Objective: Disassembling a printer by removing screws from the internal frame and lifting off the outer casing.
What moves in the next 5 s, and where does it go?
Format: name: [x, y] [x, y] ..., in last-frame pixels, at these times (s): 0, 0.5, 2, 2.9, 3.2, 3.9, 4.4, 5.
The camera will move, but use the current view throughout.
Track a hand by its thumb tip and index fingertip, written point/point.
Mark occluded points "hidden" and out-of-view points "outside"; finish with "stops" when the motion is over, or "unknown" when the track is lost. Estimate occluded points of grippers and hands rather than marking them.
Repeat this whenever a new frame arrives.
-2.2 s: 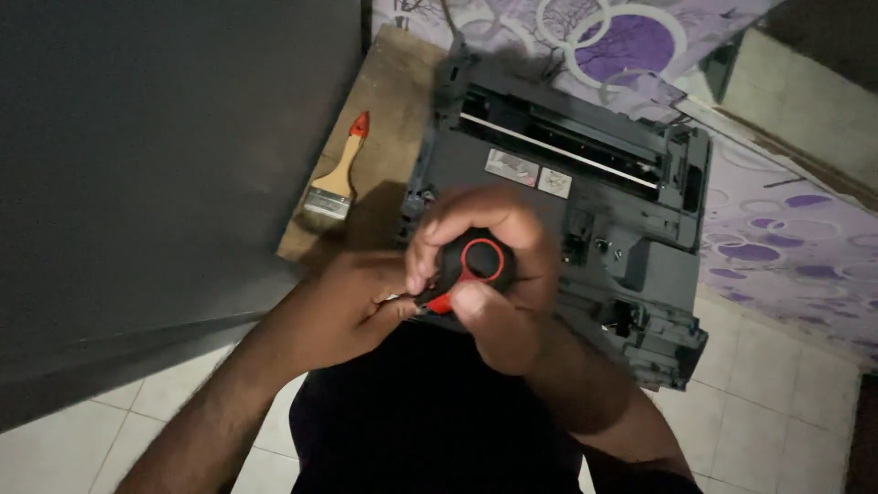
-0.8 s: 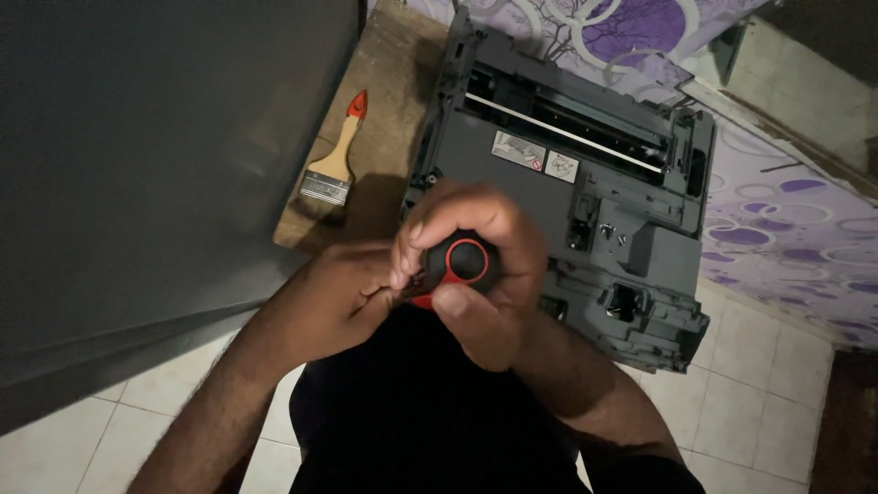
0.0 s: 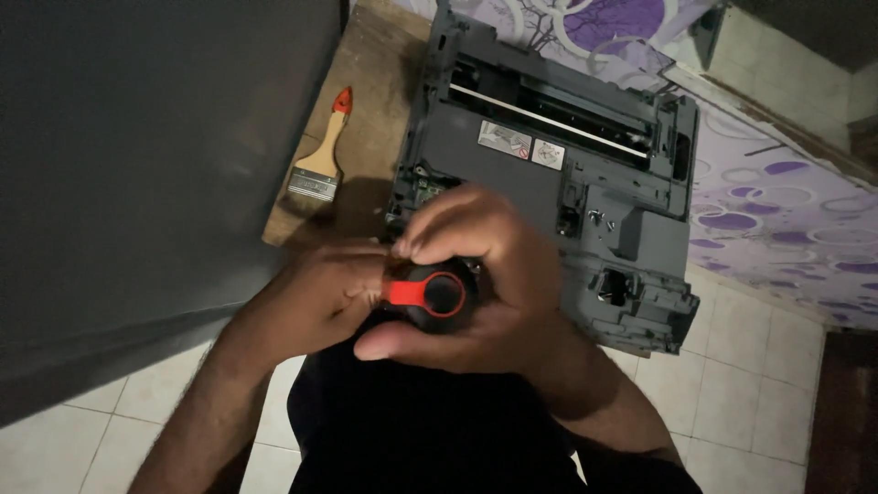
black and red screwdriver: [435, 292] [451, 325] [451, 271] [461, 280] [476, 295] [528, 300] [436, 309] [517, 313]
left hand: [373, 290]/[386, 304] [384, 291]/[384, 309] [418, 303]/[396, 290] [406, 281]/[391, 286] [381, 306]/[380, 278] [389, 287]/[388, 303] [326, 344]/[306, 357] [394, 305]/[372, 297]
right hand: [362, 359]/[420, 254] [419, 356]/[404, 352] [388, 359]/[383, 281] [397, 365]/[385, 232] [436, 376]/[398, 253] [511, 349]/[458, 286] [452, 333]/[368, 303] [526, 383]/[453, 312]

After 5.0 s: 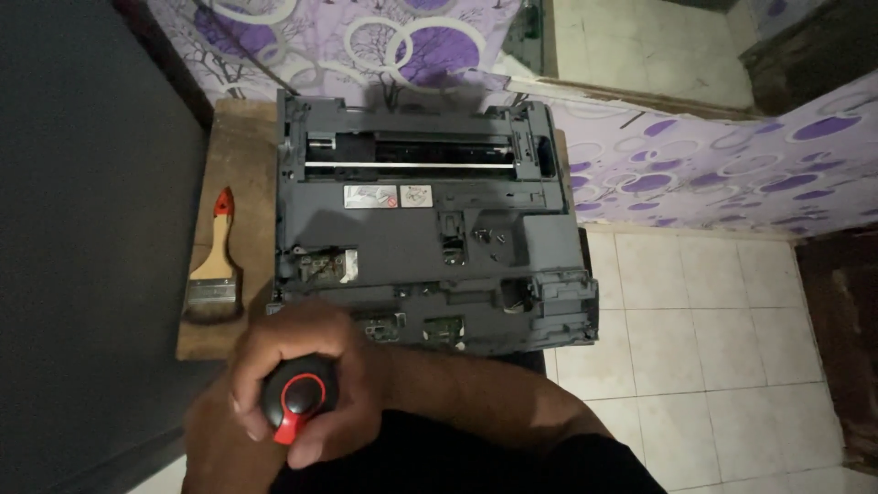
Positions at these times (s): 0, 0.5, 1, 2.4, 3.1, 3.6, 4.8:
black and red screwdriver: [299, 392] [435, 343] [636, 274] [675, 269] [730, 298] [542, 298] [245, 215]
left hand: [307, 380]/[286, 378] [304, 365]/[294, 372] [288, 378]/[295, 386] [301, 376]/[291, 373] [492, 232]/[471, 237] [542, 359]/[511, 271] [262, 246]/[216, 226]
right hand: [293, 466]/[241, 410] [477, 372]/[402, 341] [756, 280]/[682, 253] [775, 269]/[710, 247] [846, 317]/[774, 284] [630, 270]/[578, 246] [417, 369]/[395, 292]

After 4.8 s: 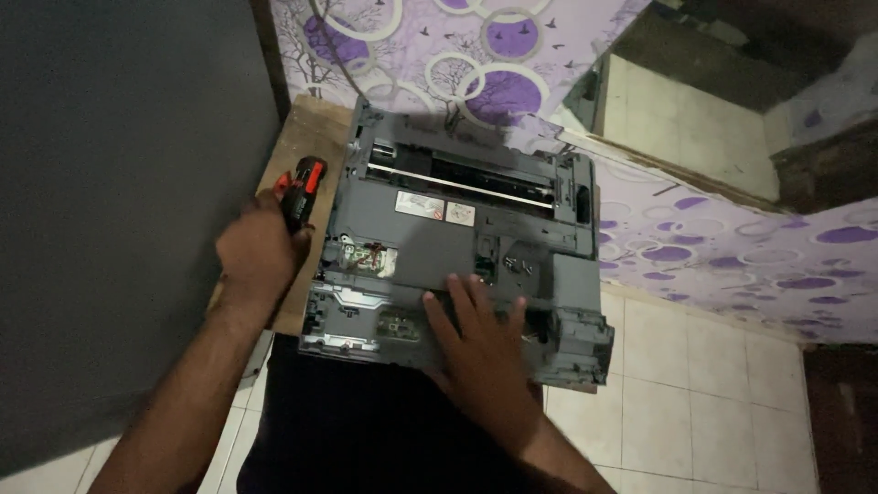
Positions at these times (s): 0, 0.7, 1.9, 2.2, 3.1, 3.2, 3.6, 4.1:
gray printer casing: [461, 247] [487, 284] [546, 333] [548, 327] [528, 302] [521, 304] [513, 298] [509, 310]
left hand: [308, 232]/[272, 205] [299, 258]/[293, 217] [413, 422]/[390, 360] [410, 448]/[408, 370] [375, 362]/[366, 303] [376, 353]/[352, 292] [374, 304]/[355, 263] [375, 233]/[369, 199]
right hand: [428, 376]/[427, 297] [501, 415]/[475, 350] [645, 474]/[652, 448] [649, 474]/[668, 442] [618, 458]/[619, 426] [601, 467]/[605, 433] [602, 402]/[579, 389] [547, 442]/[539, 442]

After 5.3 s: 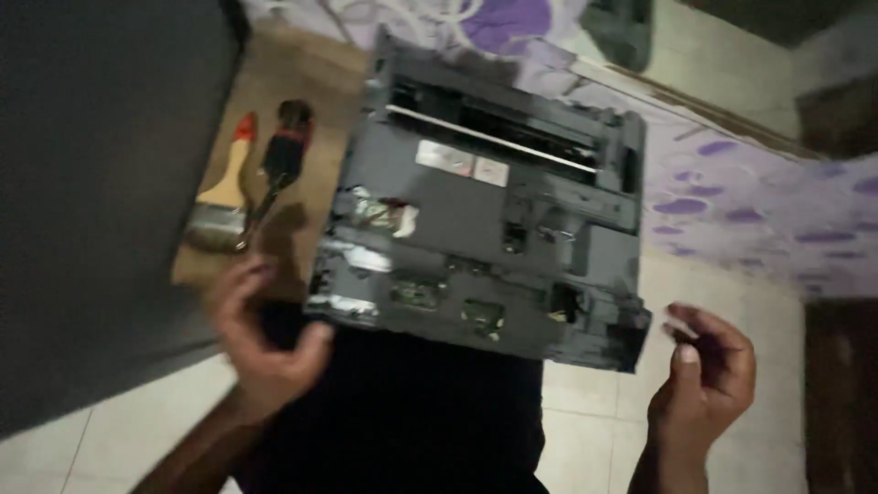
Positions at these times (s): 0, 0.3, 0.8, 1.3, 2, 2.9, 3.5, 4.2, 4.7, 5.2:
small black plastic cover: hidden hidden hidden [335, 324] [355, 328] [344, 326] [311, 351] [234, 178] [245, 185] [245, 185]
left hand: [315, 315]/[261, 273] [373, 328]/[295, 285] [375, 318]/[302, 251] [376, 320]/[304, 289] [380, 335]/[326, 317] [378, 326]/[308, 283] [346, 369]/[288, 334] [256, 226]/[214, 195] [301, 227]/[291, 188] [360, 194]/[341, 173]
right hand: [683, 344]/[694, 324] [474, 368]/[488, 328] [398, 337]/[397, 303] [400, 326]/[402, 295] [409, 321]/[404, 285] [411, 330]/[413, 297] [418, 334]/[431, 313] [414, 344]/[412, 309] [573, 341]/[593, 306] [664, 264]/[629, 247]

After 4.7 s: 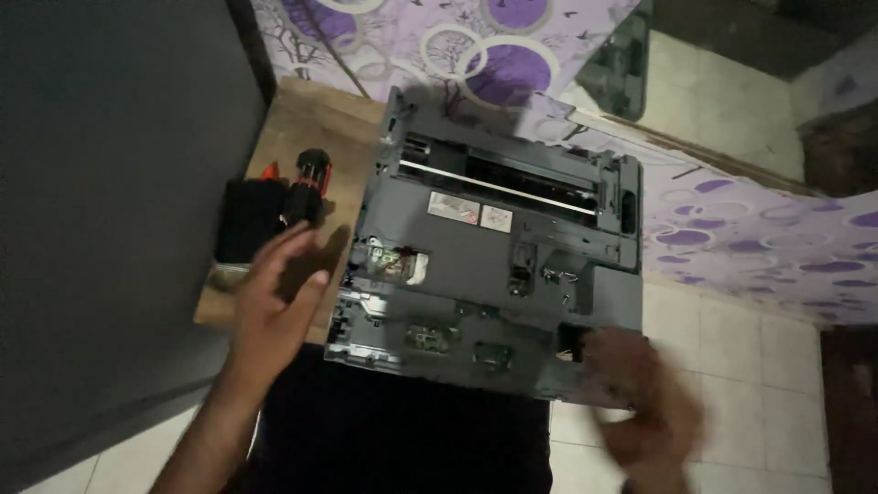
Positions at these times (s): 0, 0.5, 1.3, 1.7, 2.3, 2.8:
gray printer casing: [494, 252] [494, 250] [581, 274] [596, 333] [690, 319] outside
left hand: [319, 271]/[311, 234] [373, 230]/[354, 209] [384, 315]/[382, 247] [369, 334]/[348, 274] [396, 288]/[398, 276] [541, 309]/[530, 247]
right hand: [577, 380]/[596, 346] [666, 301]/[633, 282] [770, 354]/[718, 341] [776, 424]/[729, 369] outside/[831, 362] outside

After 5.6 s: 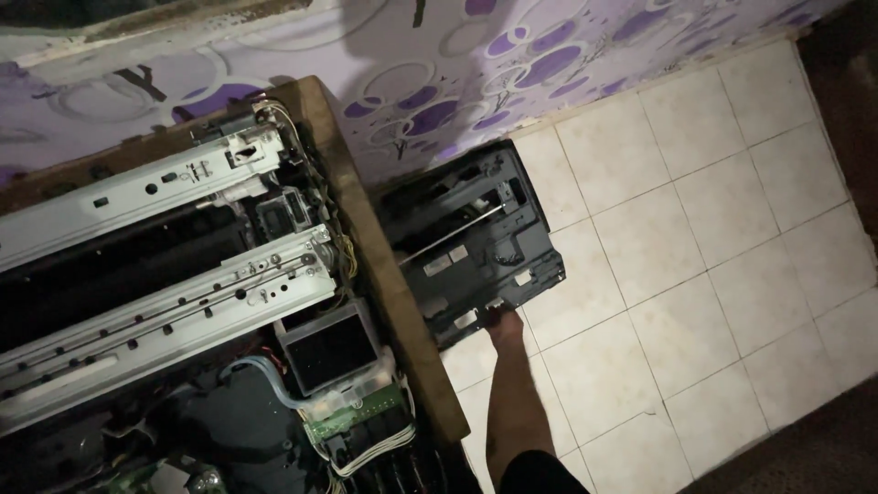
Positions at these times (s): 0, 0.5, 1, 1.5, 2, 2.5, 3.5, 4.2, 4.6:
gray printer casing: [464, 250] [444, 264] [444, 264] [444, 264] hidden hidden hidden hidden hidden
printer chassis with circuit board and rails: [171, 350] [171, 350] [171, 350] [113, 405] [97, 445] [88, 435] outside stops
right hand: [498, 302]/[498, 295] [495, 313]/[488, 314] [535, 365]/[564, 342] outside/[311, 474] outside/[307, 493] outside/[308, 470] outside outside outside

